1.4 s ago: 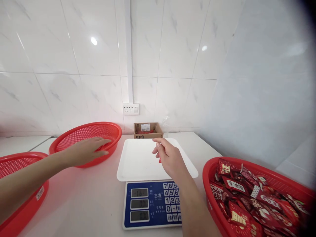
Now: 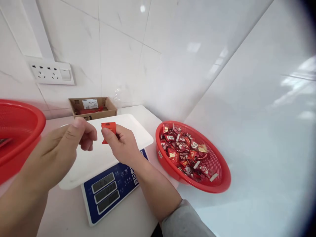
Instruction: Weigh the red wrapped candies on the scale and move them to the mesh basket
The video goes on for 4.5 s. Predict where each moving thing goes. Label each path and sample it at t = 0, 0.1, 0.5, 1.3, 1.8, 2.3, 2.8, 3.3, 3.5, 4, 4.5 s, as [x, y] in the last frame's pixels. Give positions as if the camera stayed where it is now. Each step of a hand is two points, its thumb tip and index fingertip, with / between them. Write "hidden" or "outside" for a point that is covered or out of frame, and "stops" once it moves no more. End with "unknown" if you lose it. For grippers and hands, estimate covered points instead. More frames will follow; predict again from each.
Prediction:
small orange-red wrapped candy: [109, 130] [108, 131] [114, 135] [107, 141] stops
red candy packet with white pattern: hidden hidden hidden hidden hidden hidden hidden hidden hidden [173, 146] [182, 130]
right hand: [100, 130]/[105, 143] [100, 129]/[107, 142] [106, 132]/[112, 137] [165, 149]/[163, 143] [174, 157]/[169, 149] [164, 158]/[162, 153] [179, 146]/[178, 145] [170, 167]/[158, 149] unknown

